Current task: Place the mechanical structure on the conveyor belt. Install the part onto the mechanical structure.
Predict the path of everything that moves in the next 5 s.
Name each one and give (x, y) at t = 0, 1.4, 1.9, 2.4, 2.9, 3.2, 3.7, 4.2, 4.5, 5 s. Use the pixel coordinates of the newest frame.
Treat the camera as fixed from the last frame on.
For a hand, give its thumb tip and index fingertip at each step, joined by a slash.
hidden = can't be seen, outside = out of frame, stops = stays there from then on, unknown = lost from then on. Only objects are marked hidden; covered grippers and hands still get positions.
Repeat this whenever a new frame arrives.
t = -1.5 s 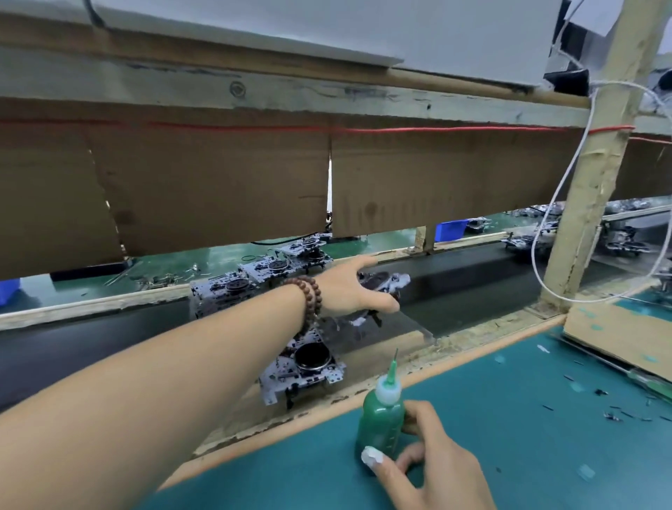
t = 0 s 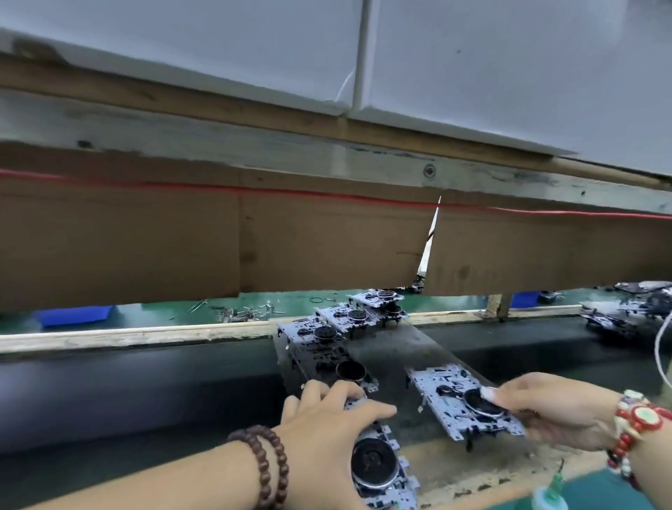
metal cassette mechanism with black flywheel: (463, 400) (380, 345) stops
metal cassette mechanism with black flywheel: (373, 463) (440, 413) (447, 395) (439, 389) (434, 393) stops
left hand: (391, 509)/(408, 397) (457, 452)/(456, 359) (472, 433)/(446, 357) (446, 421)/(431, 362) outside/(427, 503) unknown
right hand: (474, 396)/(495, 409) (453, 394)/(435, 403) (467, 389)/(457, 383) (467, 378)/(451, 361) (600, 446)/(492, 347) unknown

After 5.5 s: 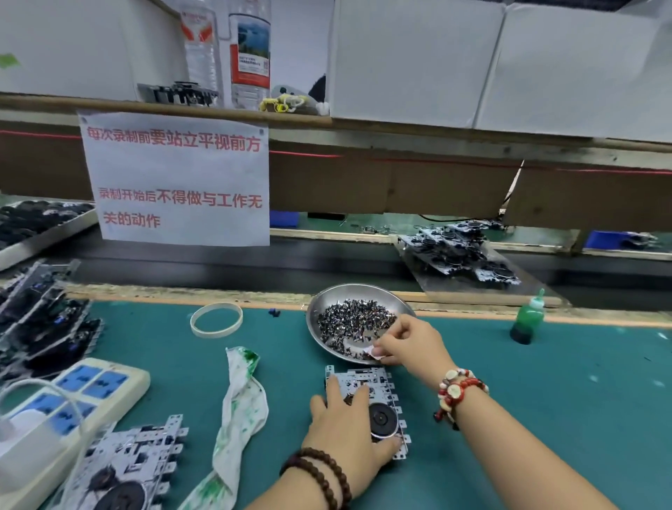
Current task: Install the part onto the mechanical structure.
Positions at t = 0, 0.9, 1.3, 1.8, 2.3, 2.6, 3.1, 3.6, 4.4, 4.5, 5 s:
metal cassette mechanism with black flywheel: (366, 412) (387, 429) (378, 432) stops
tiny black and metal part: (372, 352) (390, 377) (385, 380) (386, 380) (386, 384) (385, 384) (386, 386) (388, 387) hidden hidden hidden
left hand: (399, 432)/(366, 377) (383, 375)/(390, 372) (386, 367)/(383, 381) (386, 372)/(381, 385) (385, 375)/(383, 386) (383, 375)/(383, 385) (385, 380)/(386, 388) (384, 384)/(394, 385) (384, 387)/(395, 394) stops
right hand: (382, 340)/(390, 341) (392, 381)/(390, 381) (382, 386)/(386, 383) (386, 380)/(384, 385) (387, 383)/(389, 386) (386, 384)/(392, 392) (386, 390)/(387, 386) (387, 389)/(388, 382) (518, 339)/(545, 333) (515, 333)/(570, 333) (513, 315)/(532, 321)

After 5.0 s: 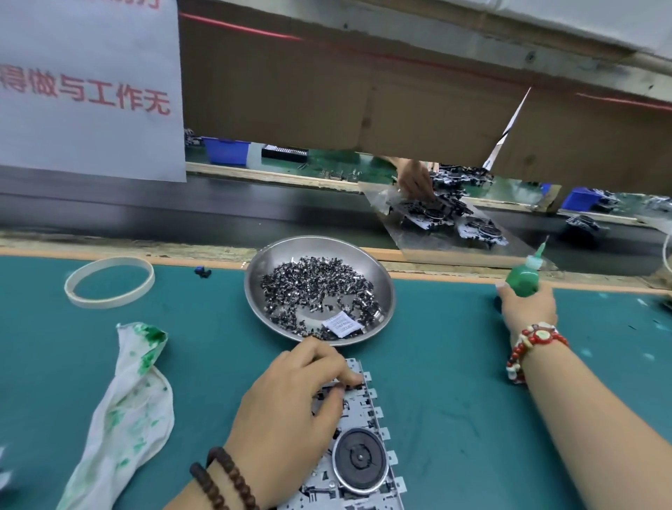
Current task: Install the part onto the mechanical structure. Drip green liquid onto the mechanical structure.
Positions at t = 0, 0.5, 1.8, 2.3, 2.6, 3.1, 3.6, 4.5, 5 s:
green squeeze bottle: (522, 281) (502, 322) (447, 372) (448, 373) stops
left hand: (350, 378)/(366, 396) (331, 364)/(352, 366) (341, 367)/(363, 368) stops
right hand: (502, 279)/(521, 286) (504, 324)/(502, 321) (449, 362)/(433, 359) (447, 361)/(437, 360) (440, 356)/(437, 360) (448, 360)/(438, 360) (447, 357)/(440, 361) (448, 356)/(443, 364) (442, 350)/(438, 363)

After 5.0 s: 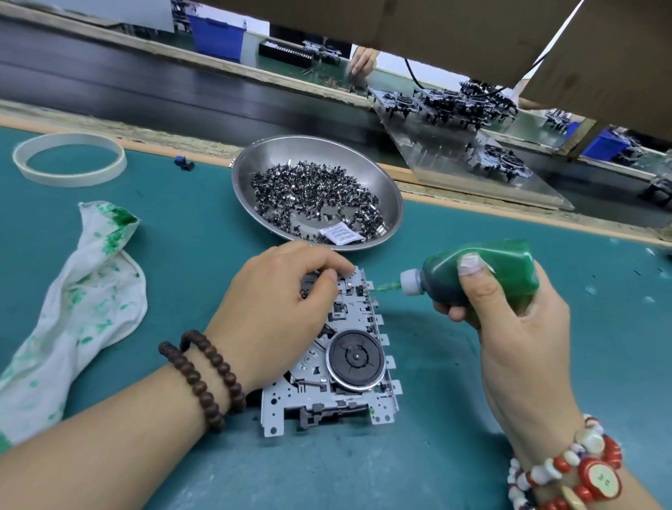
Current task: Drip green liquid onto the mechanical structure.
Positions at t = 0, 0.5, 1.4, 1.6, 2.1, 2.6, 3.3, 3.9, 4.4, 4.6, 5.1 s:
green squeeze bottle: (476, 274) (488, 270) (406, 297) (412, 295) (409, 302) (411, 302) (411, 303) (437, 283) (471, 253) (462, 269) (469, 280)
metal cassette mechanism with black flywheel: (331, 351) (330, 349) (342, 362) (342, 362) (342, 362) (342, 362) (342, 362) (342, 362) (349, 363) (354, 370) (398, 355)
left hand: (337, 267)/(362, 273) (328, 260)/(358, 264) (282, 240)/(321, 242) (285, 242)/(324, 245) (285, 240)/(324, 247) (285, 239)/(325, 247) (284, 239)/(323, 247) (286, 241)/(323, 248) (290, 311)/(282, 291) (307, 365)/(306, 326) (341, 353)/(345, 315)
right hand: (463, 253)/(455, 267) (481, 251)/(458, 265) (423, 281)/(388, 284) (432, 281)/(390, 281) (429, 284)/(400, 296) (431, 287)/(398, 294) (417, 286)/(398, 297) (455, 263)/(421, 264) (484, 263)/(439, 251) (420, 293)/(427, 259) (432, 291)/(457, 277)

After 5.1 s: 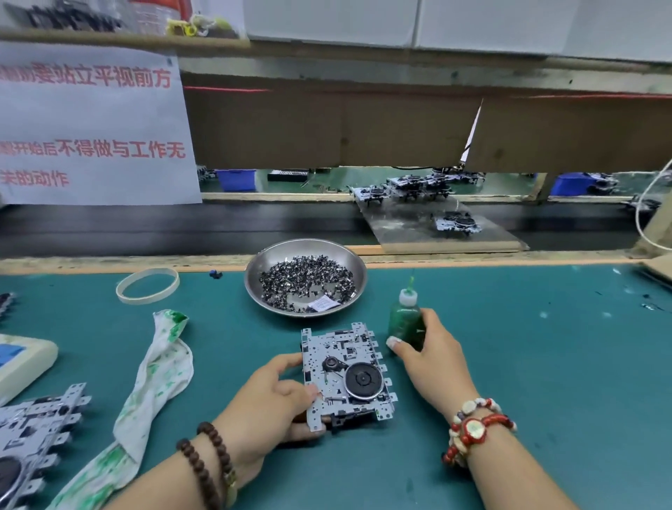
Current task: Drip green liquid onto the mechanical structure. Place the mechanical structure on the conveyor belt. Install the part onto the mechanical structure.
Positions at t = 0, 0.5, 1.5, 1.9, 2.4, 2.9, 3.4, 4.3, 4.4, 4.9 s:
green squeeze bottle: (406, 321) (443, 312) (472, 311) stops
metal cassette mechanism with black flywheel: (346, 376) (393, 347) (414, 294) stops
metal cassette mechanism with black flywheel: (26, 442) (26, 442) (26, 442) (26, 442) (26, 442) (34, 462) (66, 410) (312, 388) (312, 387) (319, 390)
tiny black and metal part: hidden hidden hidden hidden hidden hidden hidden (309, 293) (308, 291) (333, 283)
left hand: (317, 384)/(319, 358) (364, 349)/(364, 328) (394, 299)/(379, 287) (352, 342)/(341, 285) (104, 485)/(132, 343) outside/(113, 382) (76, 356)/(119, 340) (333, 432)/(332, 319) (336, 434)/(333, 322) (328, 343)/(315, 294)
right hand: (387, 334)/(401, 320) (428, 325)/(440, 313) (455, 317)/(476, 310) (454, 287)/(510, 250) (235, 374)/(223, 350) (283, 346)/(271, 332) (285, 304)/(287, 298) (312, 285)/(311, 289) (311, 285)/(310, 289) (331, 283)/(332, 285)

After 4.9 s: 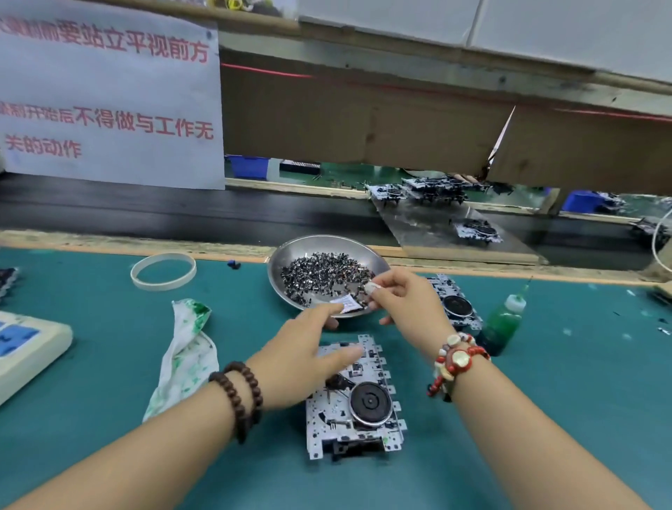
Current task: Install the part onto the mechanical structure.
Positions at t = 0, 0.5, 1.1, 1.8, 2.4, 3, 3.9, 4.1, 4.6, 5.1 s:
tiny black and metal part: (366, 286) (371, 338) (366, 344) (365, 347) (366, 346) (366, 347) (365, 348) (367, 350) stops
left hand: (367, 350)/(349, 296) (365, 339)/(371, 342) (365, 339)/(365, 345) (365, 346)/(366, 352) (365, 345)/(365, 349) (367, 345)/(365, 350) (366, 344)/(366, 350) (365, 346)/(366, 349) (365, 346)/(367, 349) (363, 349)/(376, 350)
right hand: (364, 285)/(366, 288) (377, 339)/(370, 333) (366, 350)/(364, 342) (363, 346)/(366, 349) (366, 345)/(370, 354) (364, 346)/(366, 352) (364, 344)/(366, 352) (366, 353)/(364, 351) (366, 356)/(365, 350) (369, 357)/(369, 343)

